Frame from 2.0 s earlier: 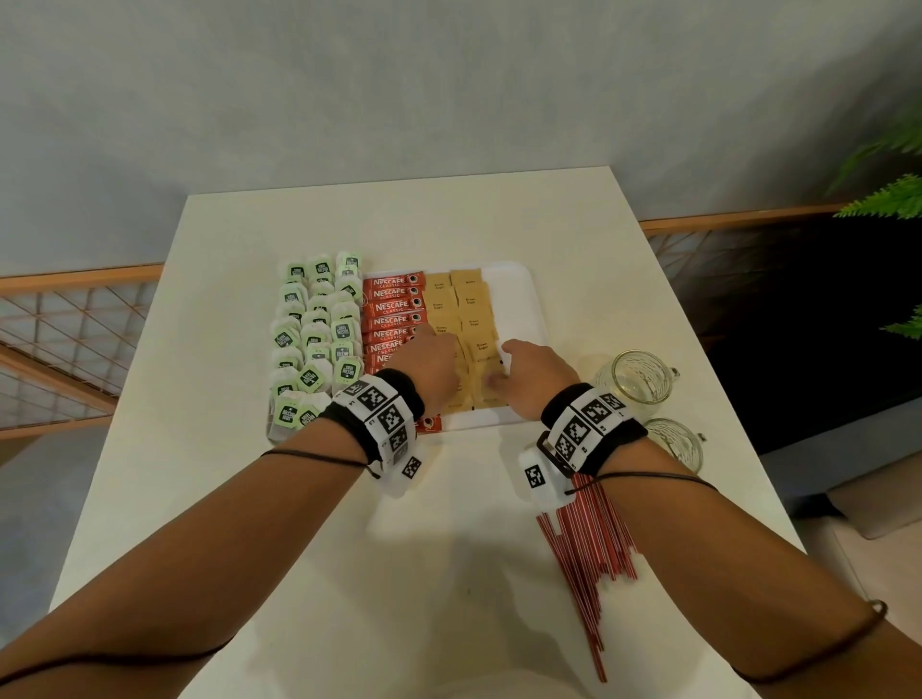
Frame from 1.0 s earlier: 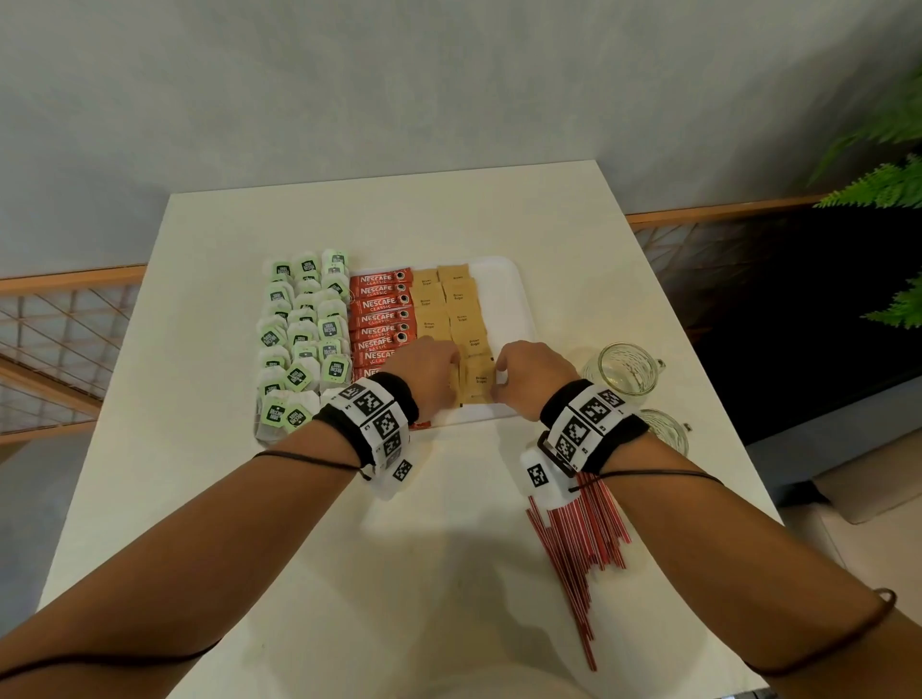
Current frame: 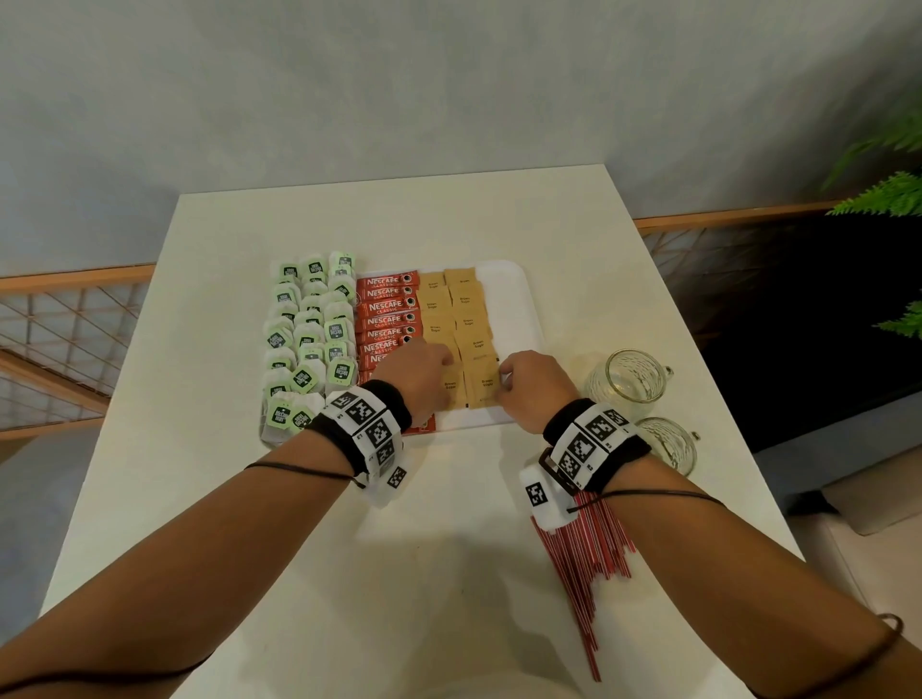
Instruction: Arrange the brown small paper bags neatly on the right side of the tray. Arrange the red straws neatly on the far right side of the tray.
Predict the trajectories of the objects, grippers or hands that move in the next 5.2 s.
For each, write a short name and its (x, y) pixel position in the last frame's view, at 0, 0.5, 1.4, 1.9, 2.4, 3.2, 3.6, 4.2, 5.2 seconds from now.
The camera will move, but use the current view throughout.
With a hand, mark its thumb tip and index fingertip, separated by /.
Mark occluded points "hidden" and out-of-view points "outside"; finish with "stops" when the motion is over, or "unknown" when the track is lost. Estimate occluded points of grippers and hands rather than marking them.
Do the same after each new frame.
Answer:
bunch of red straws: (576, 538) (576, 538) (576, 538) (576, 538) (576, 538) (565, 537) (539, 520) (497, 504) (486, 489)
left hand: (450, 391)/(449, 357) (457, 365)/(448, 363) (453, 348)/(452, 351) (457, 347)/(447, 336) (534, 518)/(493, 515) (545, 517)/(513, 536) (541, 543)/(518, 560) (482, 506)/(485, 493) (468, 481)/(475, 482)
right hand: (502, 385)/(499, 395) (498, 365)/(494, 366) (488, 343)/(488, 350) (498, 351)/(506, 337) (587, 476)/(590, 484) (600, 529)/(602, 549) (562, 522)/(570, 536) (499, 517)/(499, 469) (484, 479)/(494, 474)

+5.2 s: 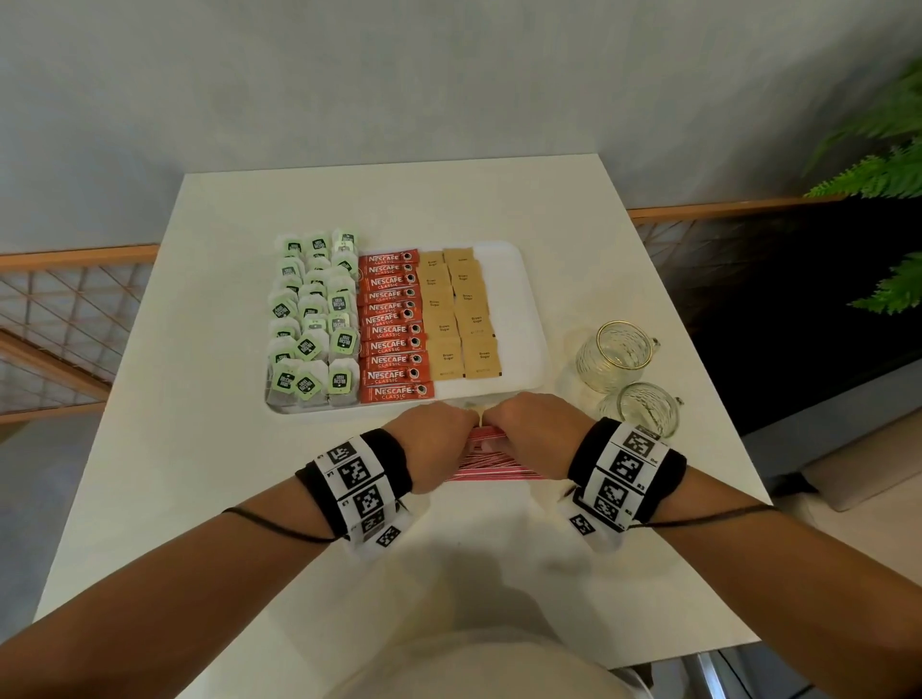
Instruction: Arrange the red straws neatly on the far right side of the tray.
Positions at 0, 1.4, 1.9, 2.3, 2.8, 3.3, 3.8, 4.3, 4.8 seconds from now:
bunch of red straws: (483, 440) (480, 372) (470, 351) (480, 347) (476, 343) (465, 343) (497, 265) (493, 274) (504, 282)
left hand: (466, 442)/(471, 444) (489, 391)/(479, 380) (465, 297)/(428, 361) (477, 312)/(448, 373) (469, 307)/(443, 363) (463, 299)/(472, 308) (450, 231)/(450, 235) (450, 254)/(446, 261) (499, 284)/(479, 276)
right hand: (481, 439)/(489, 436) (501, 333)/(533, 371) (494, 312)/(515, 350) (496, 307)/(515, 342) (485, 294)/(495, 344) (450, 359)/(464, 355) (499, 284)/(502, 292) (499, 281)/(507, 290) (507, 289)/(510, 275)

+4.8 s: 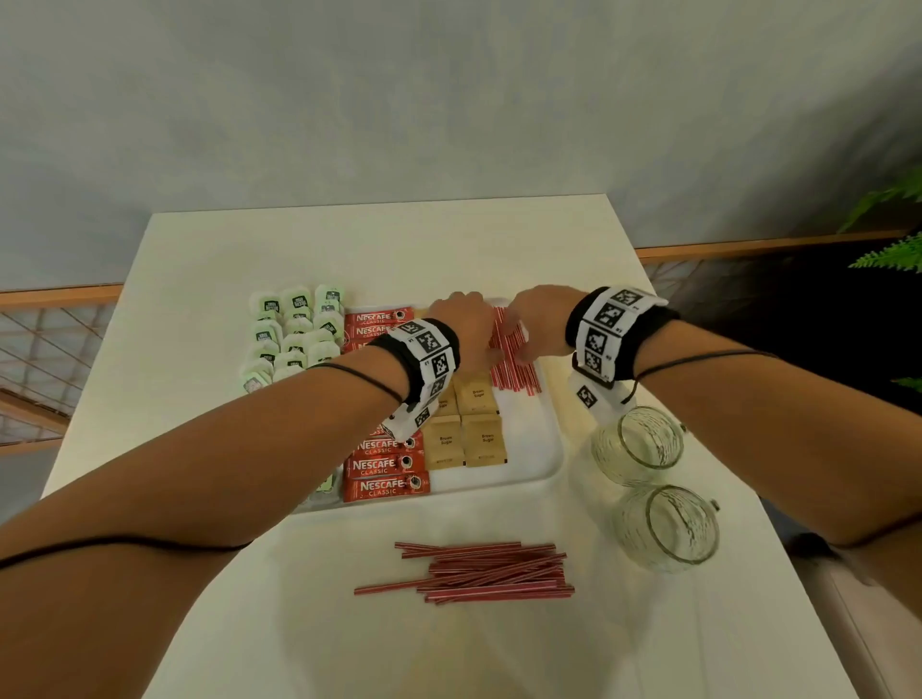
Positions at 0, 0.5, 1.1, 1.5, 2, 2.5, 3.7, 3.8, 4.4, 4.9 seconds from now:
left hand: (504, 353)/(480, 342) (507, 361)/(490, 335) (509, 379)/(491, 345) (516, 396)/(513, 333) (513, 390)/(517, 338) (511, 386)/(517, 336) (511, 383)/(516, 339) (512, 382)/(517, 337) (471, 527)/(471, 461) (470, 601)/(459, 567)
right hand: (514, 361)/(515, 342) (511, 364)/(523, 355) (547, 417)/(540, 419) (533, 439)/(537, 434) (525, 432)/(535, 418) (520, 448)/(523, 418) (535, 432)/(538, 413) (537, 432)/(540, 418) (513, 531)/(492, 480) (500, 583)/(500, 554)

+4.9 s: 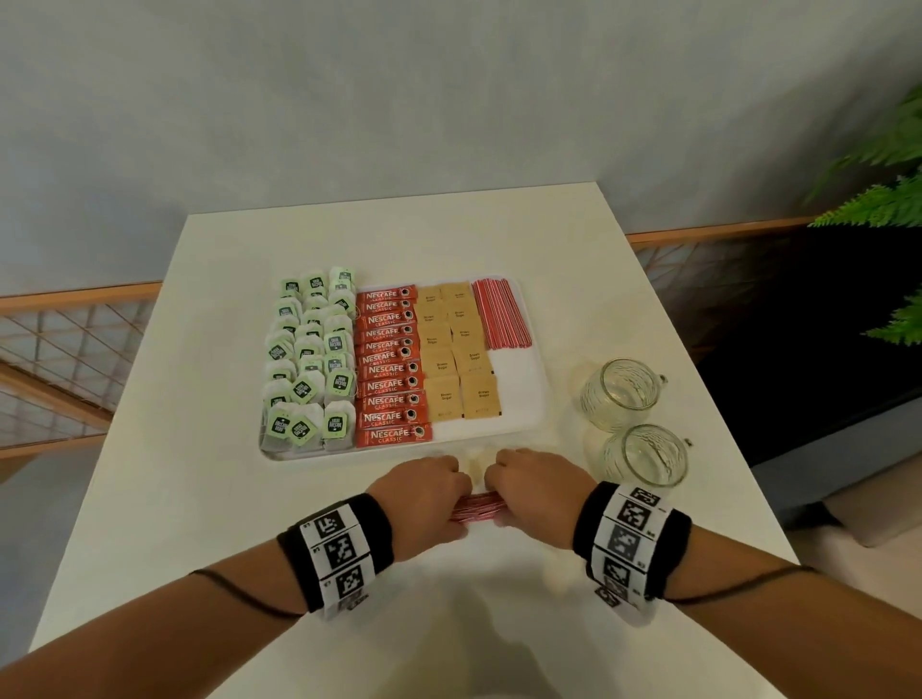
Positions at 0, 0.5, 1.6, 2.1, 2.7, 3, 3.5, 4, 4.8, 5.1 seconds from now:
bunch of red straws: (480, 506) (477, 513) (473, 517) (474, 510) (458, 430) (477, 417) (482, 424) (476, 430) stops
left hand: (467, 527)/(459, 503) (469, 512)/(456, 511) (461, 520)/(450, 512) (464, 513)/(451, 512) (455, 441)/(431, 467) (481, 430)/(463, 453) (483, 453)/(485, 442) (488, 452)/(480, 456) (460, 408)/(466, 407) (463, 382)/(468, 424)
right hand: (494, 513)/(495, 492) (492, 505)/(492, 502) (489, 512)/(496, 511) (483, 516)/(490, 512) (466, 406)/(485, 417) (468, 361)/(484, 420) (490, 385)/(512, 415) (472, 401)/(499, 435) (479, 439)/(476, 430) (452, 454)/(454, 438)

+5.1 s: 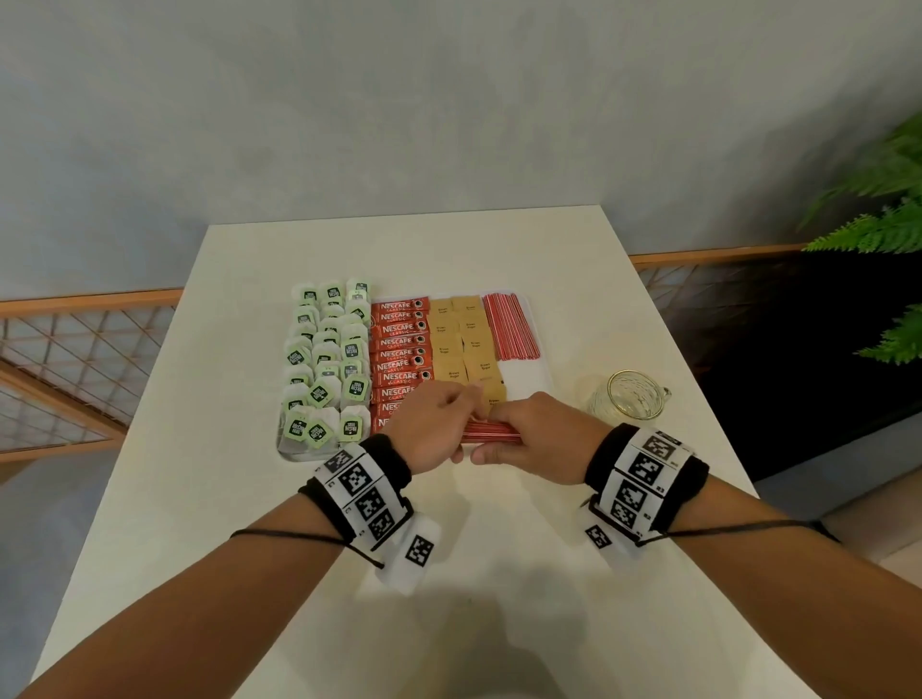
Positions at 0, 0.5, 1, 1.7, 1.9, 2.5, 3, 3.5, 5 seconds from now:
bunch of red straws: (488, 429) (494, 414) (498, 381) (521, 356) (527, 381) (518, 389) (525, 390) stops
left hand: (479, 387)/(482, 428) (476, 386)/(468, 436) (499, 406)/(482, 425) (536, 365)/(514, 392) (493, 361)/(488, 366) (500, 383)/(493, 377) (516, 385)/(497, 374) (517, 386)/(503, 372) (516, 394)/(502, 365)
right hand: (468, 455)/(468, 441) (501, 357)/(511, 414) (504, 336)/(507, 356) (507, 344)/(535, 358) (510, 361)/(537, 364) (502, 380)/(525, 379) (518, 379)/(537, 377) (539, 374)/(551, 370) (537, 370)/(526, 359)

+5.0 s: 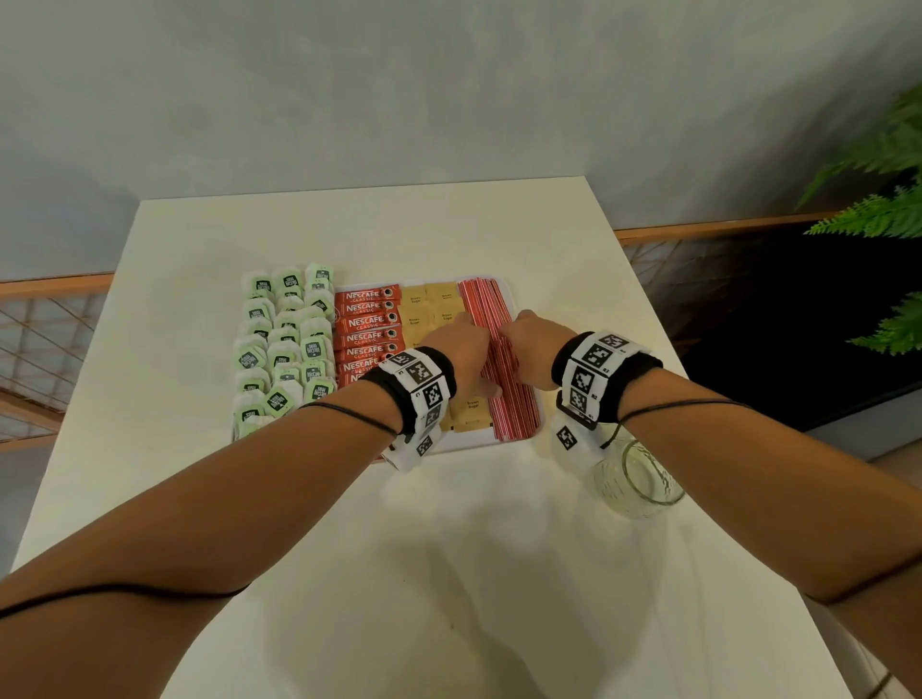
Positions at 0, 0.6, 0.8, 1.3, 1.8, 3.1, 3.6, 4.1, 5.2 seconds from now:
white tray of coffee supplies: (385, 369) (385, 369) (385, 369) (385, 369) (385, 369) (390, 381) (382, 305) (375, 266) (372, 291)
left hand: (498, 394)/(482, 360) (500, 391)/(486, 359) (501, 391)/(486, 360) (485, 360)/(463, 321) (315, 397)/(281, 360) (279, 422)/(267, 414) (260, 344)/(252, 336) (269, 289)/(262, 296) (270, 366)/(242, 361)
right hand: (520, 368)/(508, 354) (521, 370)/(505, 350) (522, 375)/(507, 353) (492, 341)/(499, 302) (499, 391)/(519, 360) (501, 404)/(527, 383) (490, 322)/(512, 309) (457, 273)/(499, 271) (482, 346)/(502, 344)

